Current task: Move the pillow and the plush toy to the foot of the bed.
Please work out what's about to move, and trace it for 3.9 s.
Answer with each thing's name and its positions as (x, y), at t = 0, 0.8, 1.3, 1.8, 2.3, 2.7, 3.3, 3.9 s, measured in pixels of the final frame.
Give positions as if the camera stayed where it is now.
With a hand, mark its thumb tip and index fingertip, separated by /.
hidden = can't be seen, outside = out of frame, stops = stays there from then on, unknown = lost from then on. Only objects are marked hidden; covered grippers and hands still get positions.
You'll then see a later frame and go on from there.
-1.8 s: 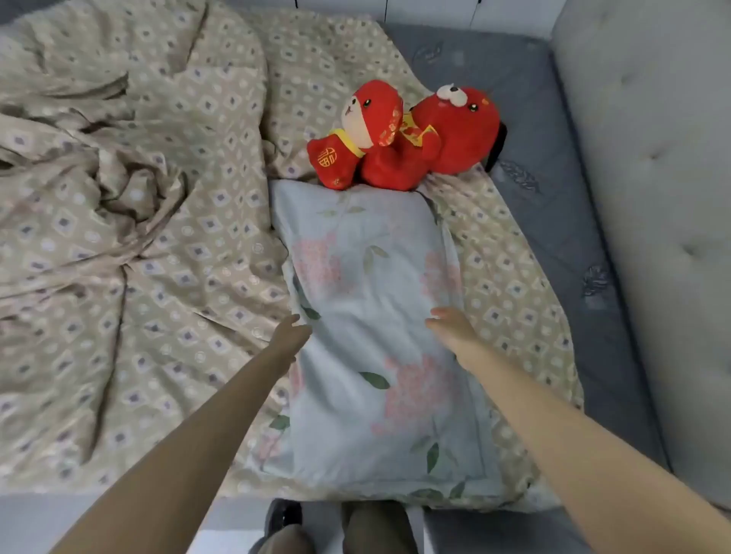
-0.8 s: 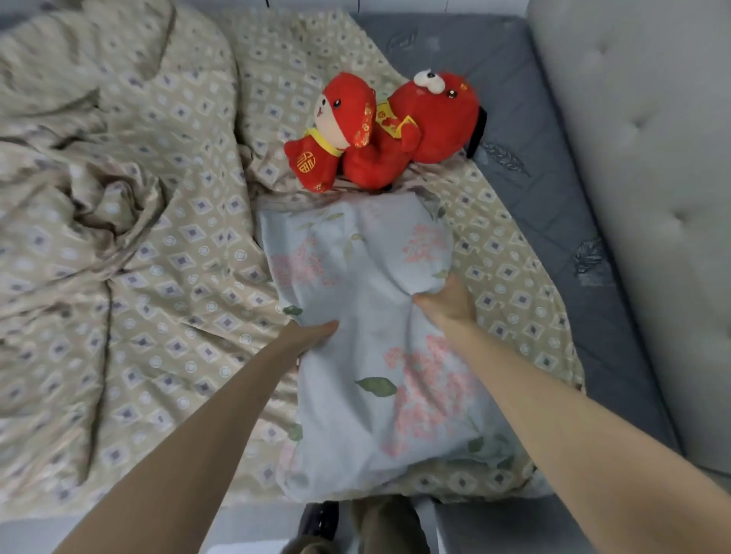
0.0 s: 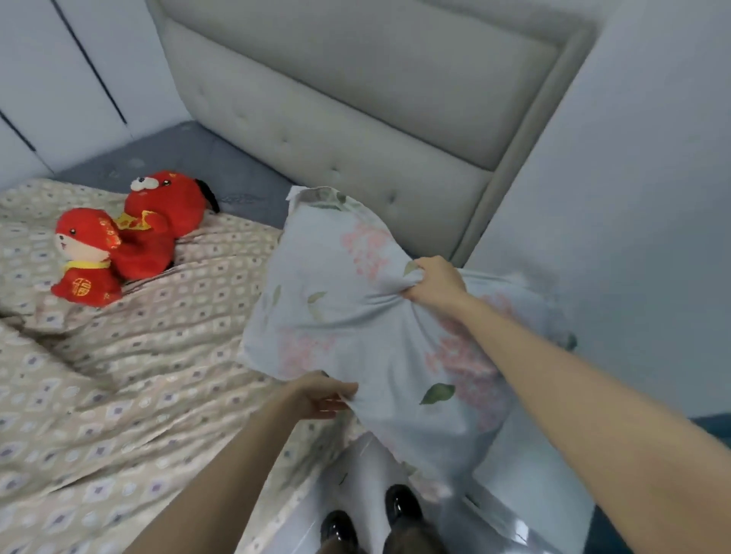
light blue floral pillow: (394, 337) (538, 464) (492, 436) stops
small red plush toy with cream face: (87, 257) (87, 257) (87, 257) (87, 257) (87, 257) (87, 257) (93, 265) (112, 281)
left hand: (358, 391)/(354, 393) (551, 439)/(542, 418) (505, 360)/(495, 347) (261, 317)/(259, 304) (70, 335)/(74, 324) (46, 300)/(49, 296) (73, 300)/(71, 296) (68, 278)/(64, 271)
right hand: (407, 294)/(408, 289) (635, 395)/(612, 367) (576, 349)/(554, 332) (353, 284)/(342, 282) (188, 266)/(180, 269) (125, 244)/(122, 239) (90, 256)/(120, 248) (114, 258)/(121, 241)

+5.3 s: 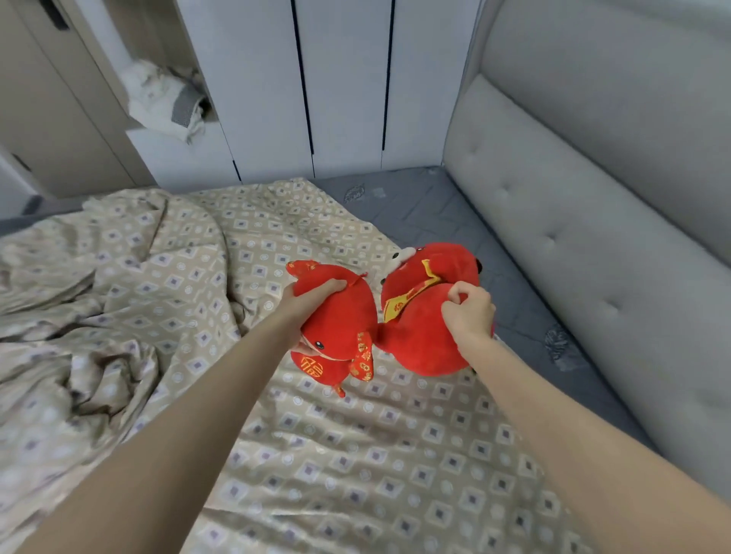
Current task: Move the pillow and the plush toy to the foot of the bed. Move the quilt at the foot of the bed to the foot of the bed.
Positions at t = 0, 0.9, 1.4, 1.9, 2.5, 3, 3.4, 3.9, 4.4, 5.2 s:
small red plush toy with cream face: (331, 326) outside outside outside outside outside outside outside outside hidden
large red plush dog with black ears: (432, 306) outside hidden hidden outside outside outside outside hidden hidden
left hand: (348, 284)/(311, 289) outside unknown

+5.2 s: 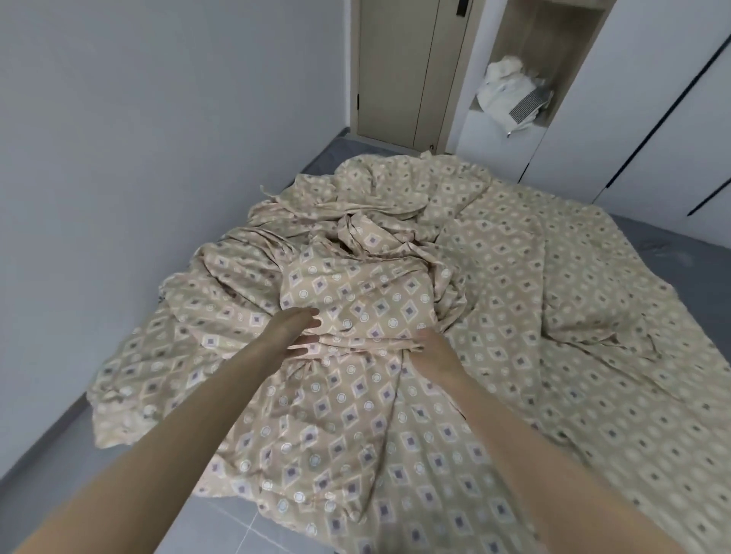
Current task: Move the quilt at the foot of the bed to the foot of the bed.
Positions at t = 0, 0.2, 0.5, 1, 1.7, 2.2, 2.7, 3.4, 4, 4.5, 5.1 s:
beige diamond-patterned quilt: (348, 286) (348, 286) (348, 286) (355, 283) (330, 294) (378, 328) (405, 275) (523, 205) (602, 185) (588, 262) (587, 312)
left hand: (316, 318)/(322, 312) (331, 287)/(335, 286) (326, 299)/(330, 297) (316, 297)/(322, 294) (294, 321)/(261, 245) (288, 355)/(290, 306) (347, 112)/(430, 86) unknown
right hand: (410, 354)/(412, 335) (404, 315)/(413, 298) (402, 311)/(422, 302) (398, 287)/(393, 288) (388, 242)/(354, 253) (485, 306)/(417, 294) (519, 381)/(558, 247) outside/(655, 184) outside outside outside

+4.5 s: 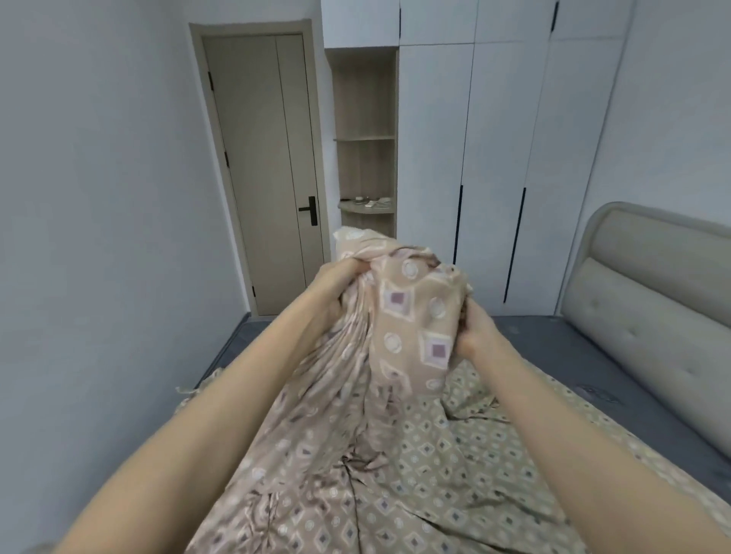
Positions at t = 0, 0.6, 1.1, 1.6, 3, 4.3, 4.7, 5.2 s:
beige diamond-patterned quilt: (383, 343) (402, 365) (344, 385) (343, 395) (392, 315) (421, 388) (420, 377) (418, 334)
left hand: (370, 274)/(375, 272) (398, 297)/(398, 301) (349, 318)/(351, 316) (351, 271)/(361, 293) (434, 191)/(443, 189) (430, 298)/(437, 292) (408, 268)/(399, 257) (361, 404)/(363, 369)
right hand: (450, 286)/(440, 293) (444, 357)/(450, 323) (336, 396)/(379, 324) (360, 362)/(367, 368) (441, 330)/(432, 356) (413, 364)/(454, 365) (467, 319)/(480, 324) (521, 244)/(486, 241)

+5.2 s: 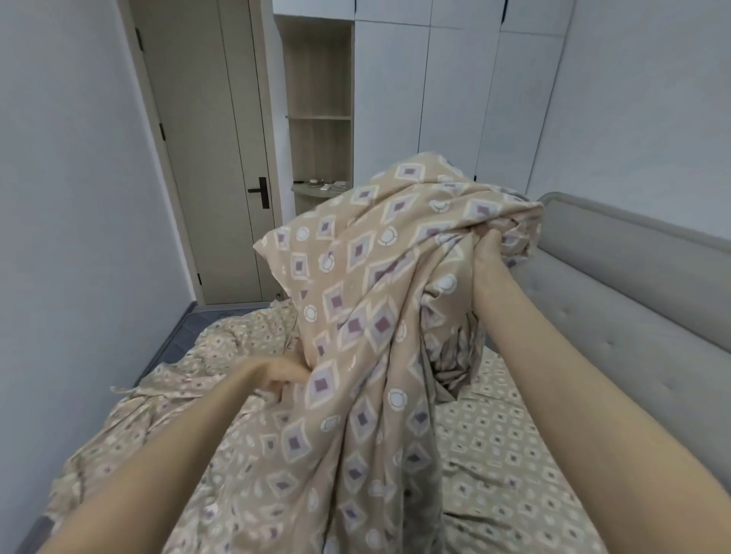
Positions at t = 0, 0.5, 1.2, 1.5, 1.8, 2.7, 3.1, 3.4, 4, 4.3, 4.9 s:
beige diamond-patterned quilt: (383, 320) (402, 300) outside outside hidden hidden outside outside outside outside outside
left hand: (326, 394)/(325, 357) (359, 307)/(379, 311) unknown
right hand: (484, 228)/(450, 225) (511, 252)/(472, 263) unknown

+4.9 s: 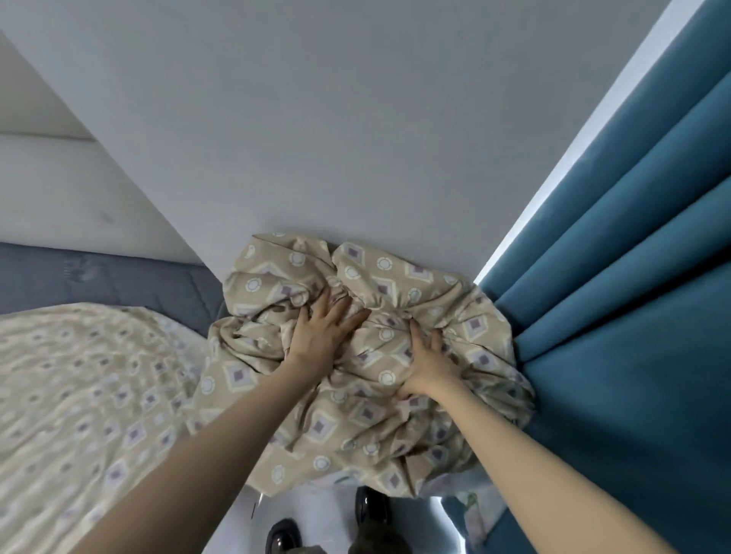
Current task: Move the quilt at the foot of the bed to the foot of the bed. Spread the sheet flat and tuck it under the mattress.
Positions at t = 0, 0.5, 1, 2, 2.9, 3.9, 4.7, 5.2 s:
beige diamond-patterned quilt: (365, 366) (361, 382) (358, 369) (356, 367) (324, 382) (324, 382) hidden hidden
left hand: (338, 338)/(367, 300) (321, 346)/(323, 296) (311, 348)/(305, 284) (306, 314)/(311, 284) (281, 345)/(283, 302) outside unknown
right hand: (395, 393)/(413, 317) (398, 385)/(408, 310) (371, 364)/(380, 314) (362, 346)/(375, 309) (373, 351)/(377, 327) outside outside unknown

